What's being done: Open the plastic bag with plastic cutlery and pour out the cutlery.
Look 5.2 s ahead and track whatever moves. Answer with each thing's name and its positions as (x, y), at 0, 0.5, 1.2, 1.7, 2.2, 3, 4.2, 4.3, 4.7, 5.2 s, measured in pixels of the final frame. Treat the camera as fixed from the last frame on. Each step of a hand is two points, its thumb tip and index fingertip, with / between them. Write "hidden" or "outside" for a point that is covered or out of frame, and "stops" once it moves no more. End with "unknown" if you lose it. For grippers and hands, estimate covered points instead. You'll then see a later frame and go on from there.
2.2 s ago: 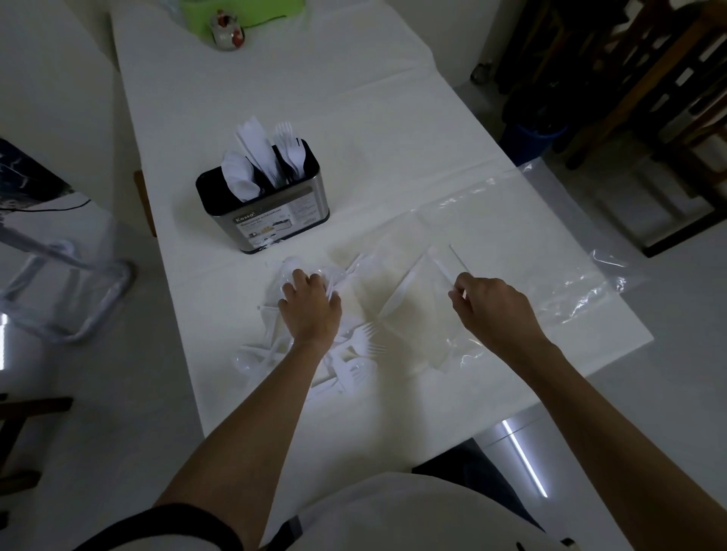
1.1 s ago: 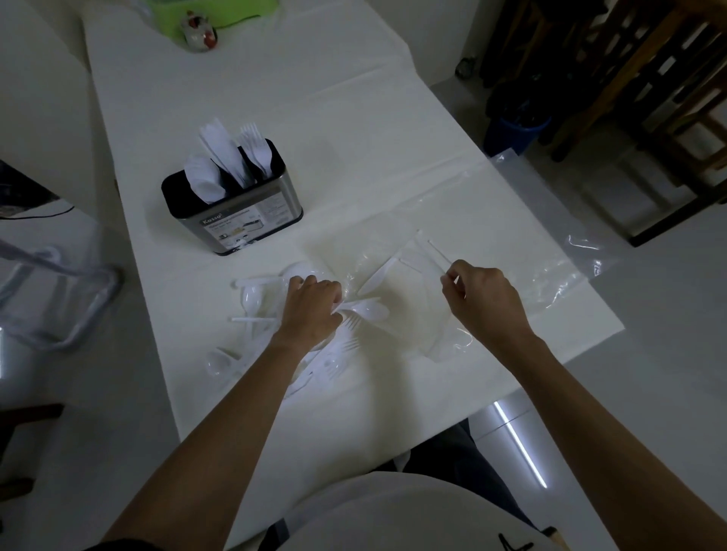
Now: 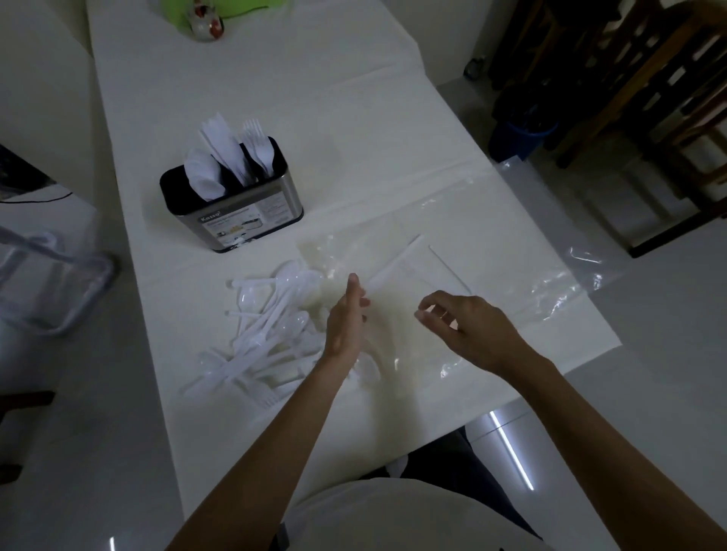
clear plastic bag: (454, 273) (465, 264) (467, 255) (487, 226) (486, 234) (503, 242) (461, 242) (466, 239) (459, 227) (444, 231)
left hand: (351, 277)/(372, 293) (363, 296)/(364, 306) (351, 291)/(360, 303) (352, 288)/(364, 297) (365, 308)/(356, 287) (379, 300)/(358, 284) (389, 244)/(387, 238) (403, 242)/(378, 235) (529, 327)/(484, 278) (459, 354)/(462, 302)
right hand: (417, 313)/(421, 311) (519, 220)/(554, 199) (516, 196)/(524, 207) (552, 144)/(556, 157) (567, 155)/(569, 167) (574, 169)/(585, 181) (558, 284)/(553, 297) (552, 289)/(544, 309) (562, 281)/(576, 300) (529, 288)/(523, 256)

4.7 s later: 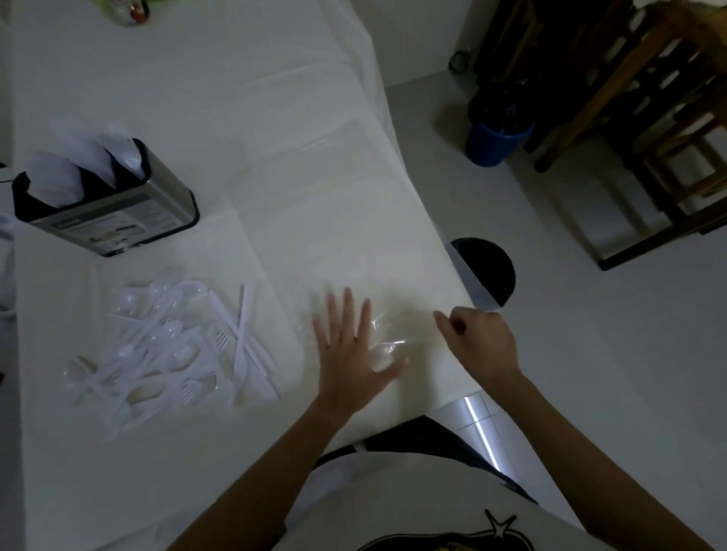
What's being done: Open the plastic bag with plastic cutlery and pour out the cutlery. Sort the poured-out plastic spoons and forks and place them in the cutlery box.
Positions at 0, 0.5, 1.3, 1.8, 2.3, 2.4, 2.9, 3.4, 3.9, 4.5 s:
bunch of white plastic spoons: hidden hidden hidden hidden (205, 291) (205, 294) (227, 282) (197, 327) (157, 345) (181, 343)
left hand: (402, 357)/(367, 300) (337, 378)/(348, 323) (328, 334)/(287, 295) (81, 367)/(63, 356) (72, 367)/(62, 368) (83, 364)/(64, 365) (60, 356)/(71, 364) (63, 340)/(77, 345) (106, 330)/(113, 330) (136, 326)/(125, 330)
right hand: (438, 311)/(451, 332) (416, 314)/(423, 277) (392, 319)/(405, 277) (218, 314)/(225, 294) (206, 292)/(218, 290) (211, 285)/(221, 286) (233, 258)/(232, 261) (183, 317)/(177, 325) (148, 335)/(137, 348) (182, 338)/(199, 337)

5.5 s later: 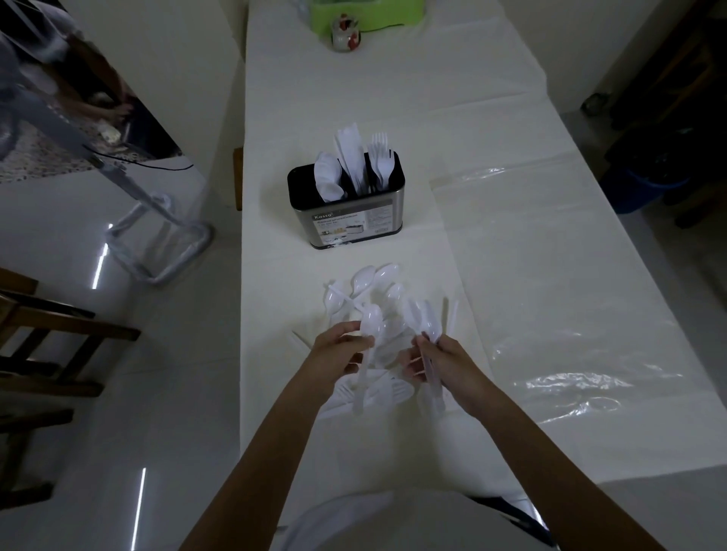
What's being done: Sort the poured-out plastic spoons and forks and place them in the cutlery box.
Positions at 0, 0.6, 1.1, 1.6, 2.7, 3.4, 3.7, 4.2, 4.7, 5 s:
bunch of white plastic spoons: (428, 347) (420, 367) (428, 358) (459, 353) (451, 345) (437, 330) (432, 337) (424, 333) (410, 329) (393, 247)
left hand: (372, 340)/(371, 331) (395, 336)/(391, 323) (403, 307)/(406, 296) (392, 279)/(388, 271) (402, 314)/(401, 295) (422, 293)/(418, 290) (422, 304)/(426, 282) (418, 292)/(409, 288) (426, 292)/(417, 282) (341, 193)/(341, 181)
right hand: (418, 336)/(403, 352) (406, 347)/(386, 370) (419, 354)/(426, 377) (450, 348)/(441, 360) (438, 343)/(441, 357) (428, 322)/(417, 342) (419, 327)/(428, 353) (430, 329)/(406, 346) (398, 311)/(394, 313) (391, 236)/(387, 236)

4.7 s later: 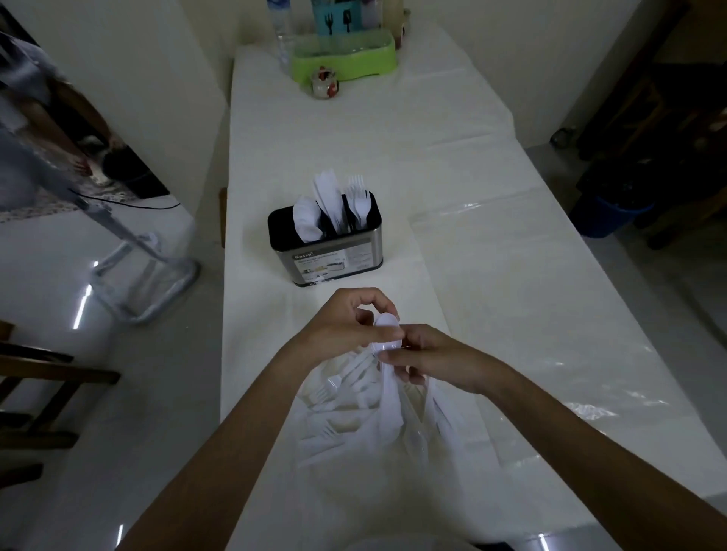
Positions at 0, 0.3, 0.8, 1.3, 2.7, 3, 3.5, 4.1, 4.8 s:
bunch of white plastic spoons: (390, 369) (371, 287) (320, 181) (302, 202) (310, 230) stops
bunch of white plastic spoons: hidden hidden hidden hidden (378, 349) (380, 345) (418, 310) (388, 332) (419, 362)
left hand: (403, 331)/(395, 321) (318, 236)/(317, 226) (274, 237)/(271, 227) (274, 236)/(271, 225) (317, 331)/(315, 324) (320, 317)/(321, 319) (327, 267)/(326, 266) (380, 302)/(377, 303) (368, 316)/(351, 303)
right hand: (377, 351)/(373, 353) (368, 277)/(365, 276) (321, 172)/(320, 170) (303, 200)/(301, 196) (399, 336)/(405, 329) (405, 332)/(408, 334) (435, 302)/(433, 305) (400, 313)/(391, 316) (425, 355)/(414, 374)

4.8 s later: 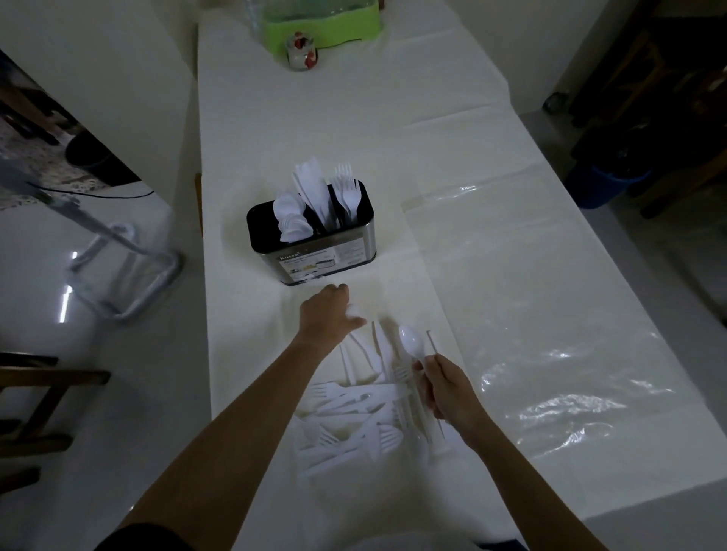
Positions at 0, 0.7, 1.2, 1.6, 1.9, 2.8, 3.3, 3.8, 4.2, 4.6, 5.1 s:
bunch of white plastic spoons: (420, 364) (415, 335) (409, 369) (498, 425) (511, 434) (381, 371) (419, 388) (452, 406) (465, 402) (464, 400) (414, 392)
white plastic fork: hidden hidden hidden hidden hidden hidden (307, 500) (341, 437) (321, 443) stops
left hand: (364, 315)/(344, 301) (332, 270)/(335, 272) (384, 342)/(385, 340) (419, 452)/(434, 443) (438, 439)/(439, 441) (361, 339)/(350, 325) (339, 397)/(342, 384) (341, 372)/(336, 367) (379, 394)/(379, 380) (389, 365)/(389, 368) (391, 356)/(385, 356)
right hand: (426, 356)/(415, 376) (414, 338)/(402, 347) (409, 366)/(398, 387) (496, 420)/(480, 432) (509, 426)/(489, 435) (376, 367)/(362, 384) (419, 390)/(407, 408) (450, 402)/(437, 417) (462, 402)/(448, 415) (458, 399)/(445, 411) (409, 380)/(386, 393)

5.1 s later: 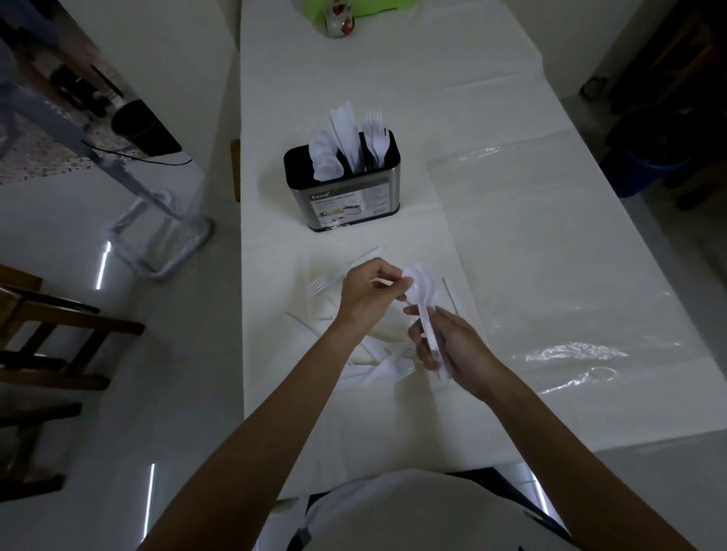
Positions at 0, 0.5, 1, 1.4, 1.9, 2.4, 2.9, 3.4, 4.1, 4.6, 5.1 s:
bunch of white plastic spoons: (427, 316) (458, 353) (478, 349) (468, 349) (445, 346) (429, 372) (472, 387) (470, 360) (409, 360) (410, 342) (410, 322)
left hand: (409, 283)/(403, 281) (365, 365)/(358, 358) (396, 349)/(403, 343) (383, 344)/(393, 350) (426, 363)/(425, 364) (417, 337)/(420, 328) (397, 360)/(393, 345) (412, 330)/(407, 331) (384, 323)/(382, 313) (405, 305)/(397, 312) (405, 277)/(398, 285)
right hand: (424, 304)/(401, 317) (451, 346)/(439, 362) (470, 341)/(457, 353) (458, 345)/(446, 354) (431, 342)/(435, 364) (417, 359)/(421, 386) (470, 383)/(458, 399) (460, 358)/(454, 370) (399, 350)/(390, 373) (407, 347)/(403, 360) (403, 313)/(392, 334)

